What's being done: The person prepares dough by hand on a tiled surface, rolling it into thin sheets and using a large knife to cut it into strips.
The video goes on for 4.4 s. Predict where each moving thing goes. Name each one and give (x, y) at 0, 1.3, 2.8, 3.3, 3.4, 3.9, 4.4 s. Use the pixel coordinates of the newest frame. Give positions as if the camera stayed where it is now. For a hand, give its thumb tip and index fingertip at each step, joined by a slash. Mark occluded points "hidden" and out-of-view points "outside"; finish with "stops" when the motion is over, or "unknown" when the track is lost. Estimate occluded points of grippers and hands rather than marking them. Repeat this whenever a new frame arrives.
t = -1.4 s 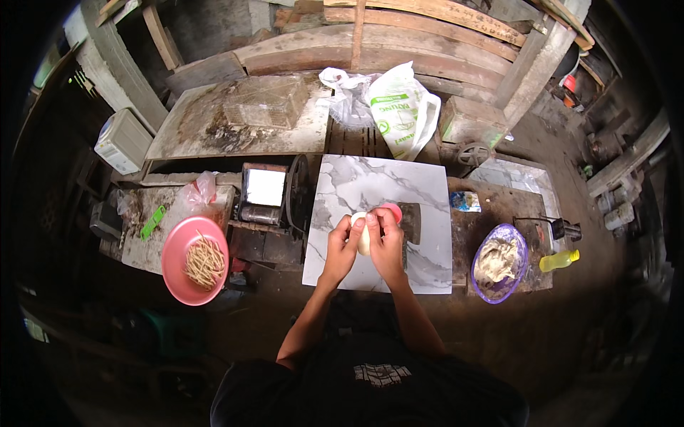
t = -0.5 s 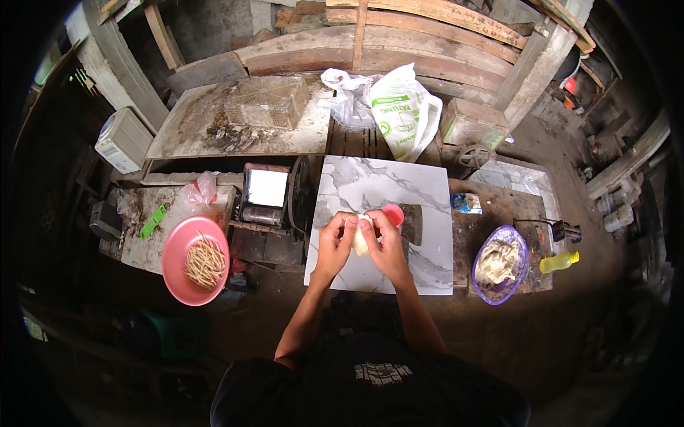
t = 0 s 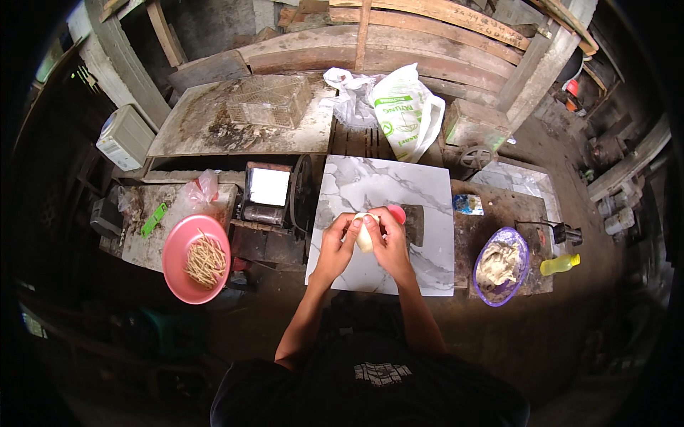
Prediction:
small piece of pale dough: (363, 233) (366, 229) (366, 232) (366, 247) (365, 246) (361, 240) (362, 239)
left hand: (359, 226)/(361, 224) (365, 241)/(366, 238) (355, 231)/(361, 228) (360, 227)/(364, 231) (357, 227)/(360, 229) (356, 228)/(358, 236) (360, 231)/(359, 240)
right hand: (368, 224)/(368, 223) (374, 226)/(378, 218) (369, 235)/(369, 231) (374, 229)/(373, 234) (375, 228)/(372, 234) (367, 230)/(368, 239) (368, 232)/(368, 241)

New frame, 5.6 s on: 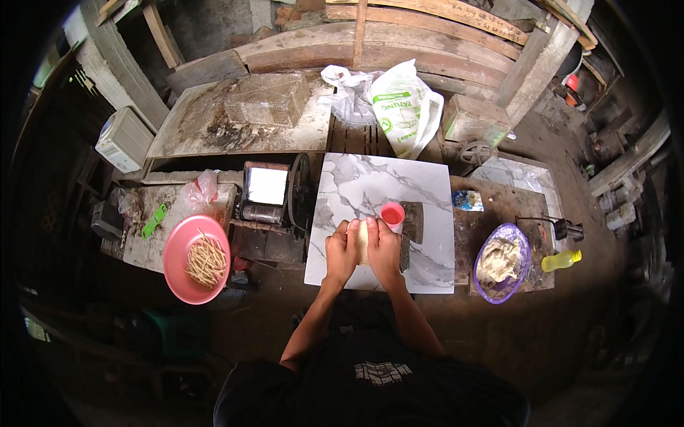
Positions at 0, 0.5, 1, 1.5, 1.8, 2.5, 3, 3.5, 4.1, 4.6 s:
left hand: (354, 224)/(354, 242) (353, 225)/(353, 242) (337, 223)/(356, 240) (357, 232)/(359, 244) (357, 234)/(358, 245) (345, 225)/(350, 238) (350, 230)/(356, 242) (357, 229)/(359, 226) (353, 223)/(359, 227) (357, 230)/(360, 237)
right hand: (371, 224)/(371, 237) (372, 226)/(373, 239) (376, 222)/(373, 236) (384, 224)/(380, 228) (376, 226)/(370, 236) (371, 226)/(373, 239) (382, 225)/(373, 235) (369, 230)/(370, 229) (374, 226)/(377, 225) (365, 236)/(368, 221)

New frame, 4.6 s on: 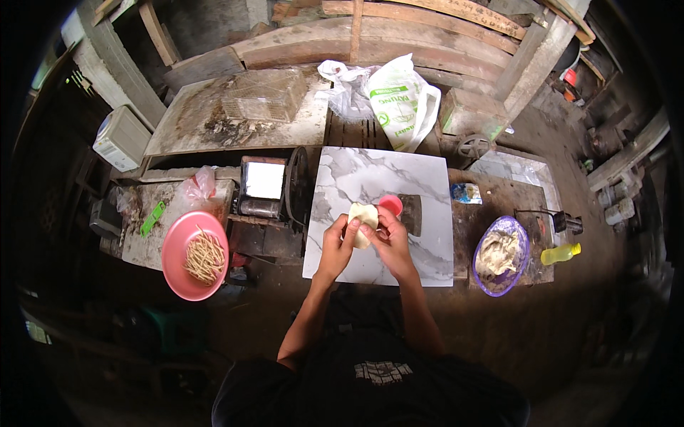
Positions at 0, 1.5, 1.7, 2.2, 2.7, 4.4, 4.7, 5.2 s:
small piece of pale dough: (362, 223) (362, 228) (356, 231) (361, 233) (359, 227) (352, 235) (355, 233) (359, 232)
left hand: (356, 224)/(358, 231) (354, 222)/(358, 220) (355, 222)/(358, 219) (352, 222)/(355, 213) (353, 224)/(350, 210) (343, 220)/(345, 221) (346, 225)/(344, 219) (355, 237)/(347, 221)
right hand: (364, 230)/(367, 215) (369, 224)/(365, 220) (362, 228)/(359, 227) (367, 225)/(364, 217) (370, 220)/(366, 215) (361, 229)/(358, 224) (364, 227)/(364, 219) (364, 237)/(364, 230)

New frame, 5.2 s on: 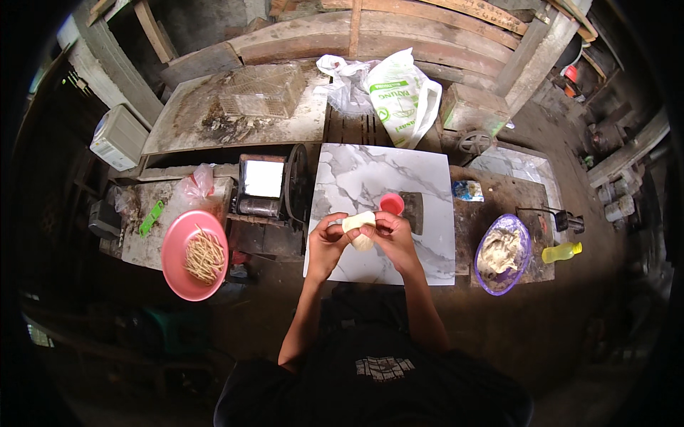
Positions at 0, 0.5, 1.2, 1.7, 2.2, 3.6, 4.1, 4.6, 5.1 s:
left hand: (356, 233)/(348, 217) (349, 228)/(342, 214) (349, 233)/(346, 221) (345, 234)/(348, 226) (344, 228)/(348, 223) (352, 227)/(353, 216) (343, 224)/(344, 217) (346, 222)/(345, 213) (356, 232)/(348, 208)
right hand: (365, 233)/(365, 226) (365, 235)/(365, 223) (365, 233)/(369, 219) (367, 235)/(369, 225) (369, 227)/(371, 223) (369, 229)/(365, 218) (369, 227)/(366, 220) (373, 221)/(366, 217) (381, 226)/(379, 219)

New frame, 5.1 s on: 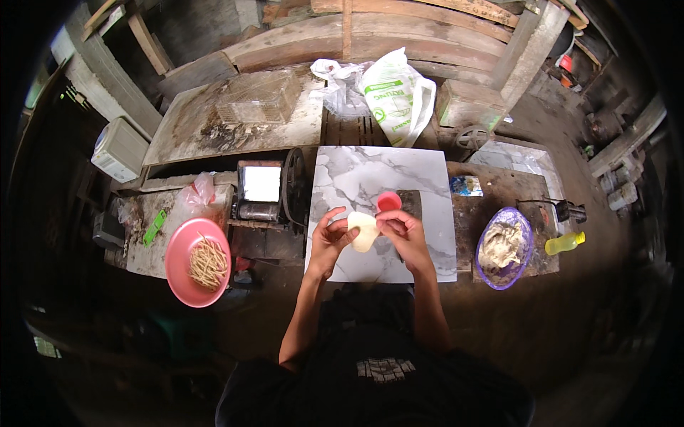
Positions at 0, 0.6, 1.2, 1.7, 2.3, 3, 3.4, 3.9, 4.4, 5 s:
small piece of pale dough: (362, 231) (394, 227) (404, 229) (416, 225) (415, 222) (407, 221) (415, 223) (421, 217) (421, 230) (415, 220)
left hand: (357, 234)/(348, 211) (384, 231)/(380, 214) (396, 217)/(398, 218) (409, 226)/(406, 210) (406, 218)/(405, 212) (408, 218)/(407, 212) (414, 218)/(414, 213) (414, 223)/(415, 214) stops
right hand: (381, 227)/(379, 221) (407, 233)/(409, 222) (413, 220)/(411, 221) (422, 220)/(420, 215) (424, 220)/(421, 216) (416, 220)/(413, 215) (427, 222)/(424, 214) (431, 229)/(433, 215) (435, 225)/(430, 218) (427, 217)/(423, 212)

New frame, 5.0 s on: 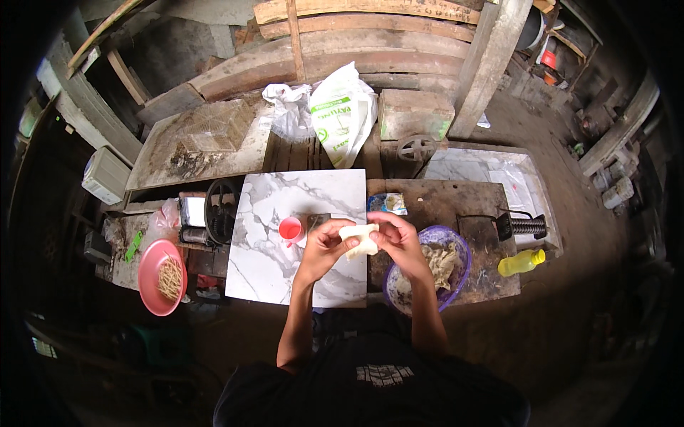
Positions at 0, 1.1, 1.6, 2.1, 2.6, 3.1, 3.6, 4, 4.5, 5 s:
small piece of pale dough: (360, 239) (358, 248) (368, 244) (362, 255) (333, 273) (310, 271) (335, 257) (325, 256) stops
left hand: (354, 241)/(357, 229) (346, 239)/(351, 239) (351, 233)/(355, 237) (351, 241)/(353, 248) (325, 268)/(325, 267) (303, 276)/(299, 271) (336, 281)/(330, 265) (323, 274)/(323, 264) (322, 280)/(322, 265) (323, 284)/(326, 270)
right hand: (372, 235)/(369, 230) (371, 233)/(370, 229) (382, 232)/(387, 222) (370, 243)/(379, 229) (337, 262)/(344, 237) (317, 275)/(317, 248) (344, 280)/(341, 261) (338, 275)/(334, 268) (333, 282)/(327, 267) (340, 283)/(333, 273)

